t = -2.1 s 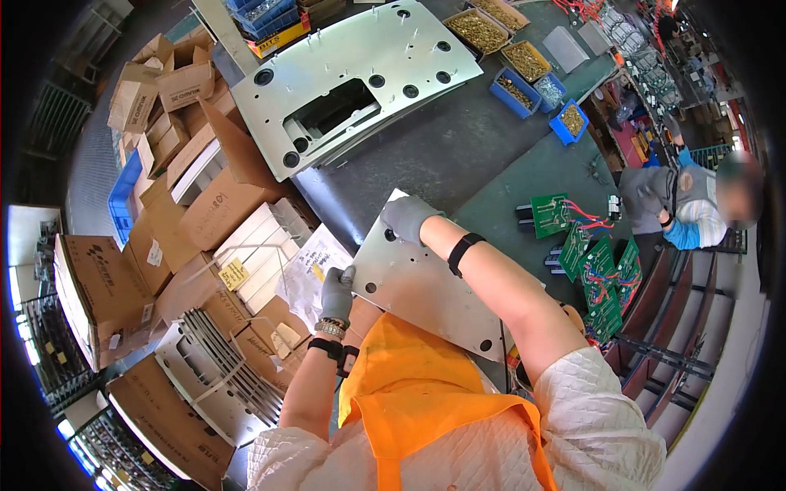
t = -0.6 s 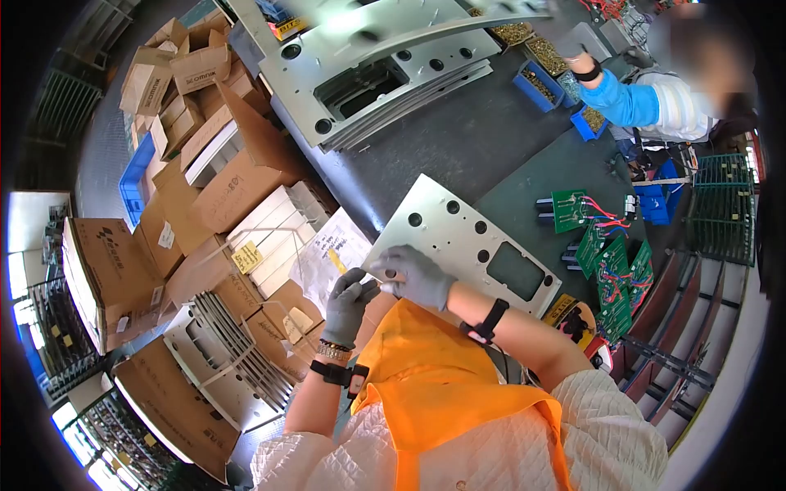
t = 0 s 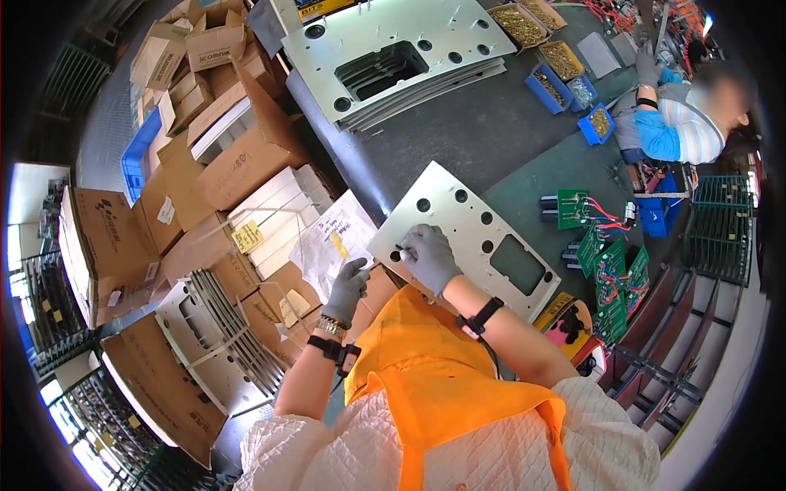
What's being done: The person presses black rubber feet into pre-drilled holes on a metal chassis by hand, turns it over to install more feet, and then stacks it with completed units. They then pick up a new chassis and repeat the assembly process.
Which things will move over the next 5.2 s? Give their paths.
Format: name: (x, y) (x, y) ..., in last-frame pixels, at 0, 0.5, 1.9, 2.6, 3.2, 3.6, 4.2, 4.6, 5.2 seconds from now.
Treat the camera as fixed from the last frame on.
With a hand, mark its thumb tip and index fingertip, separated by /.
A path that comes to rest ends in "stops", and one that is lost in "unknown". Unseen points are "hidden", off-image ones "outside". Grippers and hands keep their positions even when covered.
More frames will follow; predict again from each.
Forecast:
metal chassis plate with rubber feet: (463, 243) (463, 243) (469, 259) (454, 251) (484, 267) (476, 260) stops
black rubber foot: hidden hidden hidden (575, 368) (532, 335) (500, 332) stops
left hand: (369, 270)/(369, 261) (381, 253)/(385, 265) (399, 248)/(387, 261) (393, 235)/(384, 249) (402, 240)/(389, 259) (411, 244)/(391, 262) (404, 242)/(397, 261) stops
right hand: (405, 252)/(405, 245) (400, 257)/(398, 251) (569, 336)/(570, 330) (570, 368)/(578, 364) (529, 345)/(535, 340) (500, 345)/(504, 336) (502, 340)/(506, 333) (504, 338)/(502, 327) (509, 331)/(505, 325)

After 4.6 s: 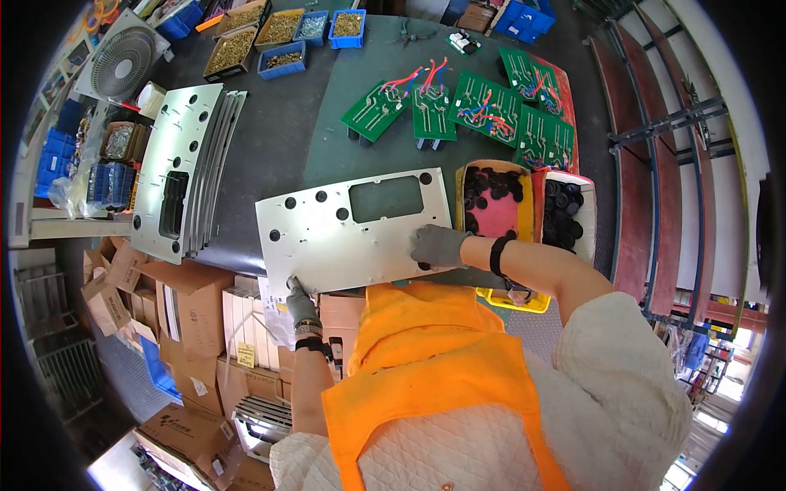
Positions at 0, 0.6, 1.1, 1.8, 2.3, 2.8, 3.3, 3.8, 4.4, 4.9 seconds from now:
metal chassis plate with rubber feet: (356, 232) (356, 231) (352, 234) (290, 218) (173, 176) stops
bundle of metal chassis plates: (262, 426) (262, 426) (262, 426) (262, 426) (262, 426) (262, 426) (280, 449) (282, 437) (283, 437) (302, 418)
black rubber foot: (424, 263) (425, 263) (424, 262) (374, 285) (141, 234) hidden hidden hidden hidden hidden
left hand: (291, 274)/(309, 289) (291, 274)/(310, 284) (302, 274)/(319, 289) (287, 300)/(295, 290) (274, 345)/(280, 336) (322, 453)/(326, 451) (298, 445)/(295, 443) (300, 443)/(300, 438) (301, 448)/(300, 444) (307, 428)/(309, 426)
right hand: (435, 263)/(425, 256) (434, 253)/(428, 252) (392, 231)/(392, 216) (331, 227)/(346, 222) (161, 189)/(164, 181) (163, 193)/(165, 195) (234, 202)/(233, 205) (450, 116)/(445, 120) (458, 144)/(454, 145) (419, 186)/(412, 187)

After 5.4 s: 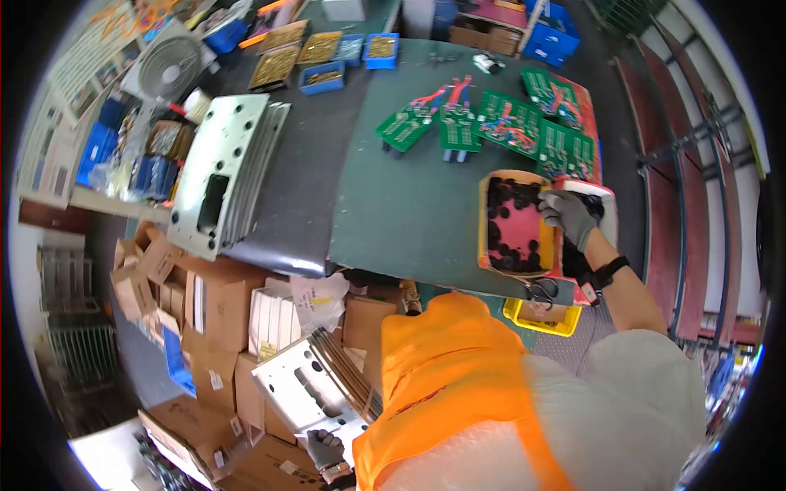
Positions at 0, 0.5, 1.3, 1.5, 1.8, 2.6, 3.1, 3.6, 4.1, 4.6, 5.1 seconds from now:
bundle of metal chassis plates: (319, 399) (342, 343) (383, 216) (375, 220) (368, 223) (376, 222) (384, 222) (377, 220) (376, 224) (375, 227) (363, 215)
bare metal chassis plate: hidden hidden (386, 211) (374, 215) (361, 219) (374, 217) (391, 217) (379, 214) (373, 215) (369, 215) (333, 212)
scissors: (538, 288) (533, 291) (539, 334) (524, 311) (414, 233) (545, 309) (543, 293) (544, 316) (455, 63) (462, 83) (462, 83)
left hand: (306, 430)/(313, 437) (297, 372)/(308, 386) (366, 202)/(373, 219) (372, 234)/(377, 239) (371, 263)/(369, 272) (374, 266)/(372, 272) (378, 266)/(375, 274) (382, 268)/(375, 268) (376, 268)/(371, 266) (378, 261)/(370, 262) (299, 310)/(309, 310)
right hand: (547, 196)/(538, 197) (530, 305)/(544, 287) (535, 343)/(538, 329) (517, 310)/(514, 288) (414, 238)/(414, 231) (548, 319)/(551, 298) (545, 305)/(555, 282) (545, 328)/(535, 307) (468, 68)/(457, 51) (388, 146)/(394, 149) (399, 137)/(390, 129)

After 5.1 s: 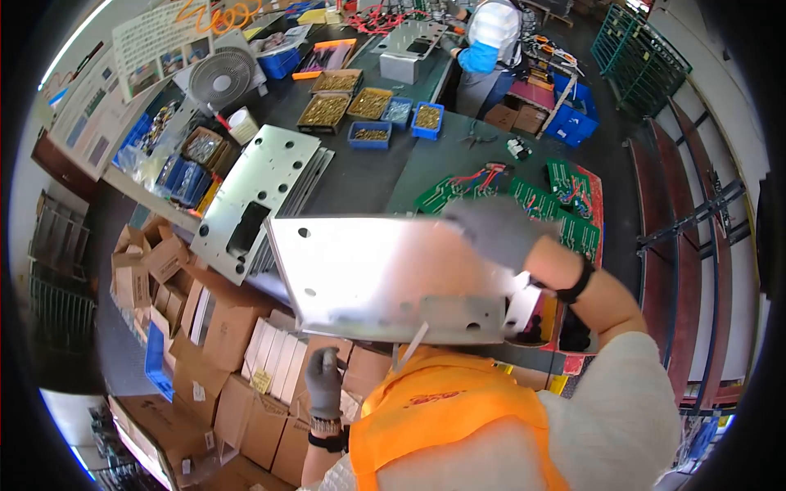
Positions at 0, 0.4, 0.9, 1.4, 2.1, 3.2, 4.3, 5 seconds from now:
bare metal chassis plate: (393, 276) (405, 303) (405, 305) (378, 306) (375, 304) (397, 296) stops
left hand: (330, 351)/(337, 352) (264, 325)/(289, 325) (387, 351)/(400, 331) (368, 337)/(383, 327) (351, 333)/(353, 326) (372, 287)/(370, 271) (371, 287)/(372, 272) (376, 286)/(360, 259)
right hand: (460, 226)/(452, 217) (457, 348)/(448, 337) (403, 367)/(396, 348) (389, 347)/(385, 341) (418, 275)/(421, 272) (412, 284)/(404, 271) (411, 273)/(405, 267) (379, 267)/(373, 258)

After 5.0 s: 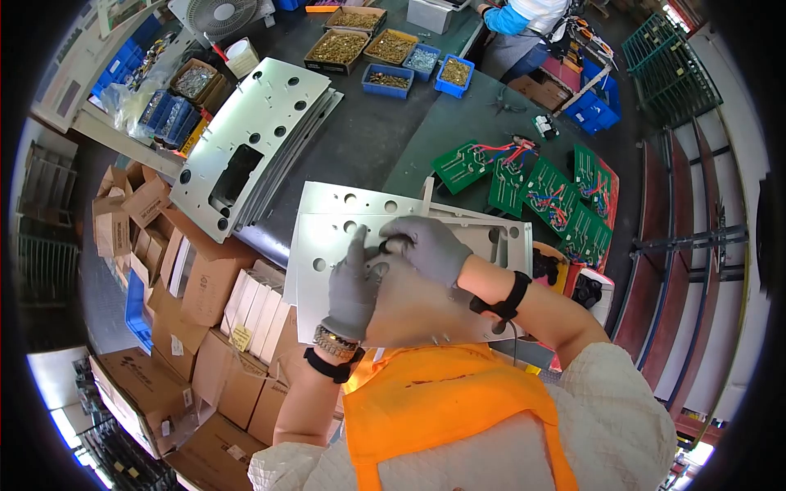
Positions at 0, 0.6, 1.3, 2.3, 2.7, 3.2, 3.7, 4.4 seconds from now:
bare metal chassis plate: (411, 280) (404, 278) (398, 278) (417, 273) (434, 280) (473, 293) (435, 285) (439, 286)
black rubber foot: (391, 245) (393, 227) stops
left hand: (385, 267)/(369, 233) (323, 267)/(302, 238) (325, 267)/(304, 239) (342, 276)/(330, 247) (413, 303)/(401, 271) (542, 295)/(539, 295) (515, 263)/(532, 273) (462, 270)/(474, 269)
right hand: (391, 246)/(383, 233) (399, 230)/(394, 221) (399, 224)/(392, 218) (508, 280)/(519, 252) (511, 283)/(514, 267) (549, 293)/(551, 284) (525, 310)/(527, 292) (515, 251)/(512, 243)

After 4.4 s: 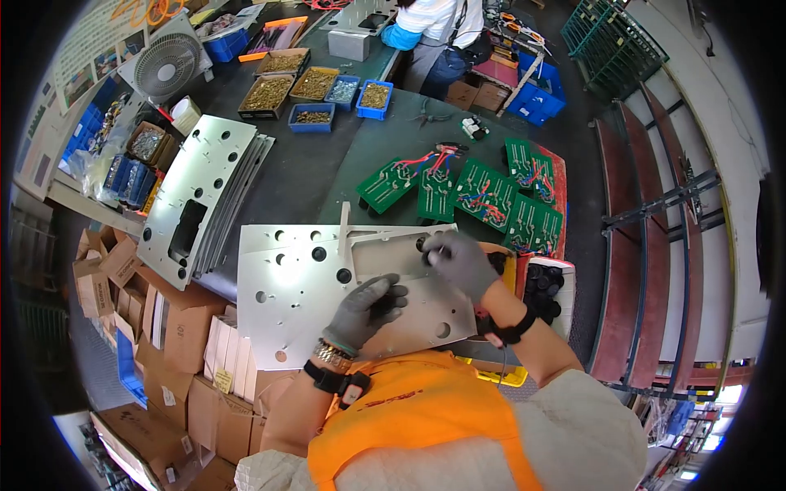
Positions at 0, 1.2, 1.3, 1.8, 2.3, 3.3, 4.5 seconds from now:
bare metal chassis plate: (356, 301) (359, 293) (359, 293) (359, 296) (349, 298) (313, 305) (308, 306)
left hand: (380, 283)/(395, 280) (347, 292)/(359, 301) (347, 292)/(359, 301) (347, 294)/(359, 301) (349, 307)/(353, 291) (250, 305)/(246, 299) (246, 298)/(249, 297)
right hand: (433, 255)/(429, 249) (445, 241)/(443, 229) (445, 244)/(444, 232) (448, 235)/(441, 232) (398, 235)/(399, 228) (288, 262)/(282, 252) (286, 257)/(284, 249)

